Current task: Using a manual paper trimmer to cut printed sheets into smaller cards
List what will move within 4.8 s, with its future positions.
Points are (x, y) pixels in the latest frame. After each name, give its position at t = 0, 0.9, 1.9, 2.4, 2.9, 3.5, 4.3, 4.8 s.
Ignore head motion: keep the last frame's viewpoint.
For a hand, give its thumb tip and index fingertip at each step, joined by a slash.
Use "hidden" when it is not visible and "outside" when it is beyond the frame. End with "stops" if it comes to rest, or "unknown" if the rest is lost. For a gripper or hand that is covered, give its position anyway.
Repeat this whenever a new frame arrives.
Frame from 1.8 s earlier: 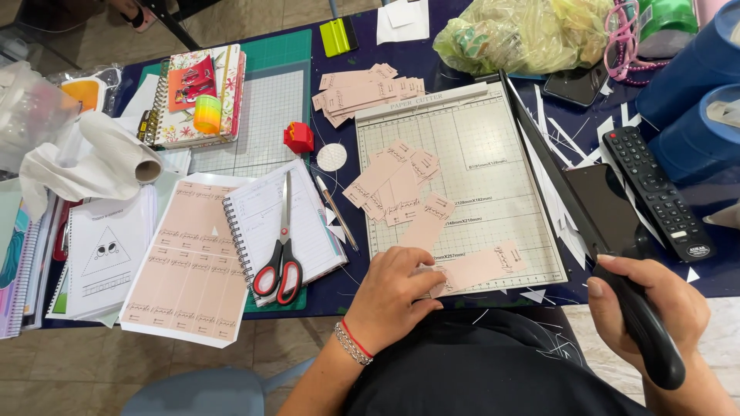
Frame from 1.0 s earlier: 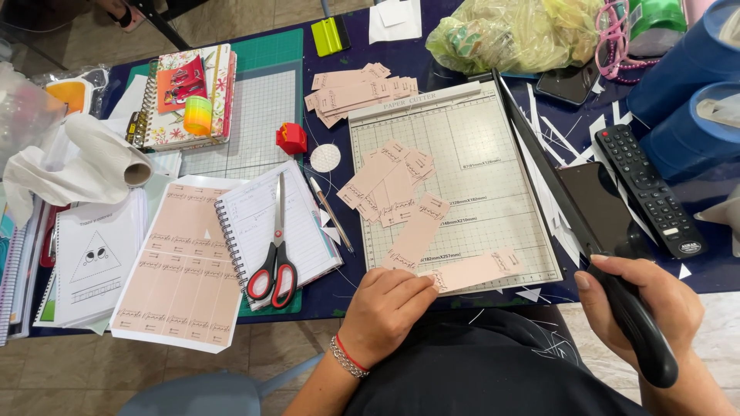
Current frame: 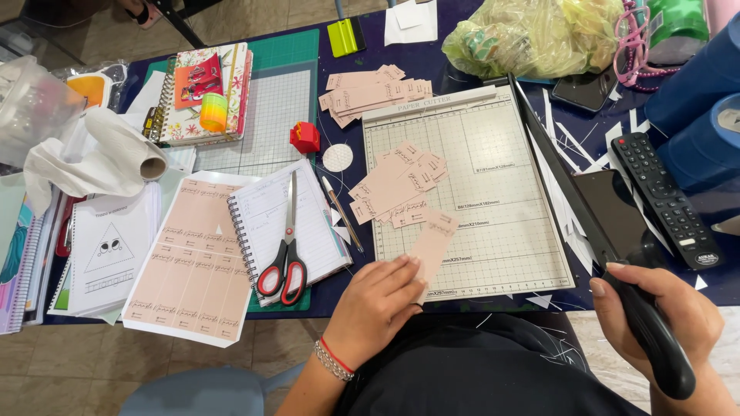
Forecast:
paper trimmer blade arm with black handle: (605, 254) (605, 253) (606, 254) (606, 253) (601, 246) (579, 245) (573, 245) (573, 247)
pink printed card: (429, 251) (402, 244) (394, 211) (390, 217) stops
pink printed card: hidden (431, 260) (431, 260) (472, 242) (487, 213) (496, 198) stops
left hand: (421, 305)/(423, 284) (368, 268)/(370, 260) (371, 265)/(384, 249) (450, 272)/(473, 263) (549, 251)/(538, 205) (559, 250)/(545, 194) stops
right hand: (594, 282)/(618, 270) (596, 281)/(621, 268) (596, 281)/(621, 269) (602, 278)/(617, 269) (602, 280)/(618, 260) (588, 293)/(600, 276) (584, 294)/(597, 279) (584, 295)/(597, 281)

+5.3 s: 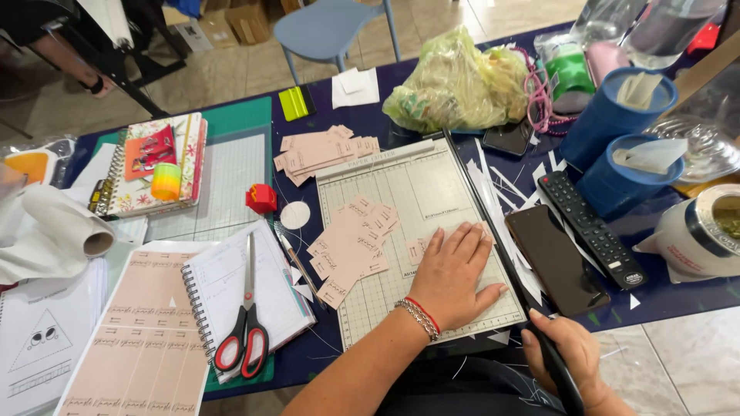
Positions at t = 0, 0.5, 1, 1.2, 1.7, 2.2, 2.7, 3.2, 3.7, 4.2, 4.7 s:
paper trimmer blade arm with black handle: (515, 283) (520, 284) (515, 278) (515, 277) (515, 278) (520, 280) (528, 278) (534, 284) (530, 277) (527, 277) (518, 261)
pink printed card: (445, 243) (446, 244) (446, 244) (445, 245) (445, 246) (442, 262) (441, 262) (469, 322) (394, 259) hidden hidden
left hand: (506, 286)/(489, 236) (506, 287)/(490, 235) (506, 287)/(490, 234) (505, 286)/(490, 237) (500, 286)/(487, 242) (522, 310)/(486, 245) (526, 341)/(521, 274) (463, 336)/(480, 328) (400, 281)/(409, 254) (340, 266)/(347, 264) (391, 163)/(371, 166)
right hand: (529, 331)/(539, 315) (535, 325)/(546, 306) (533, 327)/(545, 311) (533, 331)/(545, 313) (531, 330)/(545, 312) (531, 332)/(555, 308) (536, 326)/(557, 299) (542, 320)/(562, 289) (545, 317)/(565, 289) (541, 317)/(555, 296) (536, 317)/(546, 289)

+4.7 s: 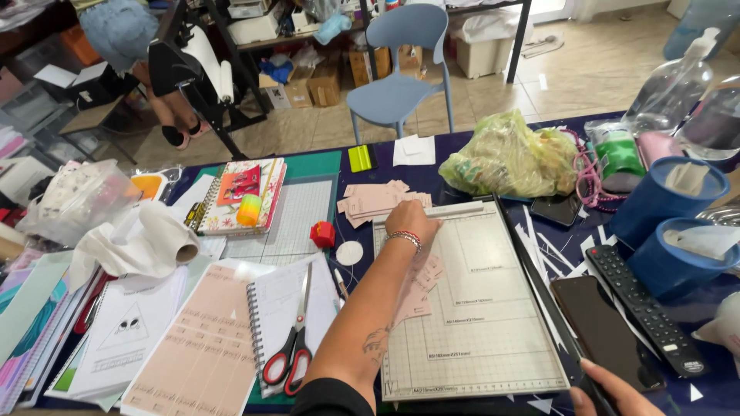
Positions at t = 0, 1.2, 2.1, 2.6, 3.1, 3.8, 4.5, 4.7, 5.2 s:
paper trimmer blade arm with black handle: (557, 326) (552, 327) (552, 340) stops
bunch of pink printed cards: (419, 283) (419, 283) (401, 274) (368, 289) (375, 310) (455, 325) (433, 351) (440, 350) (440, 350)
left hand: (440, 221)/(421, 221) (459, 196)/(461, 199) (426, 296)/(373, 252) (380, 307)/(359, 268) (391, 329)/(377, 292) (432, 341)/(432, 320) (389, 356)/(393, 326) (410, 347)/(414, 330) (415, 387)/(429, 356)
right hand: (575, 389)/(587, 361) (567, 396)/(578, 371) (608, 400)/(646, 348) (621, 394)/(655, 336) (453, 348)/(448, 277) (469, 345)/(460, 261) (468, 345)/(456, 329) (465, 349)/(454, 336) (453, 360)/(454, 348)

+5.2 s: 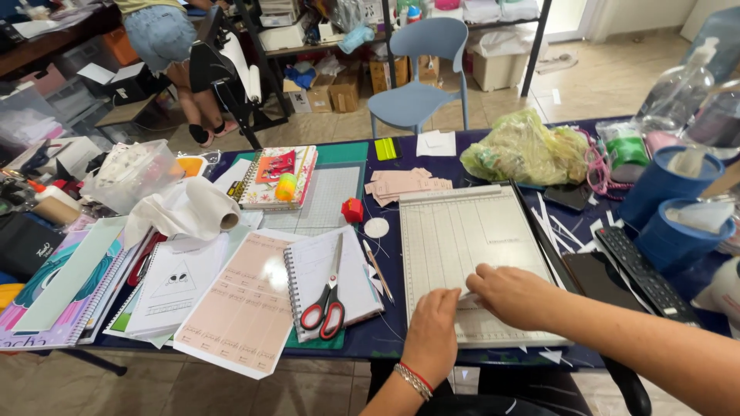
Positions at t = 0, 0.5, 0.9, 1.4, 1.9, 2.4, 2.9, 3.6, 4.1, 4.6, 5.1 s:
bunch of pink printed cards: (465, 298) (411, 169) (408, 181) stops
left hand: (447, 318)/(459, 291) (378, 312)/(363, 290) (367, 352)/(362, 334) unknown
right hand: (478, 302)/(479, 293) (423, 160)/(421, 161) (404, 178)/(411, 162) (389, 182)/(389, 190) (468, 195)/(451, 196) (607, 224)/(614, 242) outside outside outside outside/(670, 393) (618, 415)/(607, 408)

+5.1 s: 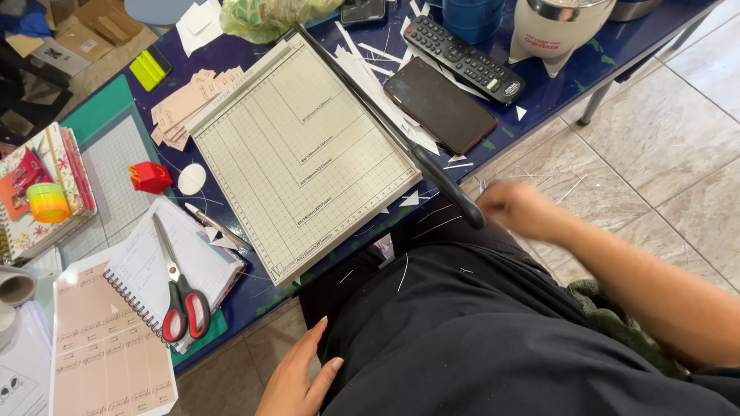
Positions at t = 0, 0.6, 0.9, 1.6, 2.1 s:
left hand: (338, 357)/(325, 317) (340, 355)/(326, 316) (339, 356)/(326, 316) (335, 318)/(332, 292) (355, 285)/(358, 265)
right hand: (487, 215)/(478, 214) (478, 220)/(477, 221) (483, 213)/(483, 184) (513, 168)/(512, 166) (503, 158)/(530, 174)

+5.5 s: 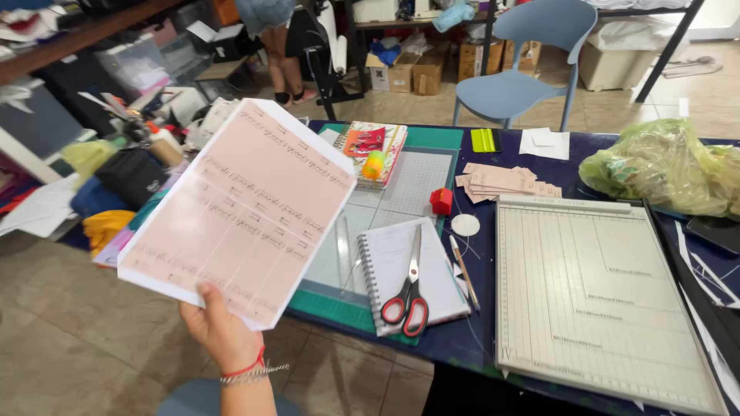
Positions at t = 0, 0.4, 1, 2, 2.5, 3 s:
paper trimmer blade arm with black handle: (700, 318) (700, 318) (700, 318) outside outside (739, 375)
pink printed sheet with white border: (240, 213) (470, 248) (594, 304) (590, 296) stops
left hand: (208, 280)/(199, 265) (384, 278)/(381, 269) (531, 313)/(516, 260) (709, 351)/(675, 259) (719, 344)/(677, 254) (721, 344)/(680, 255)

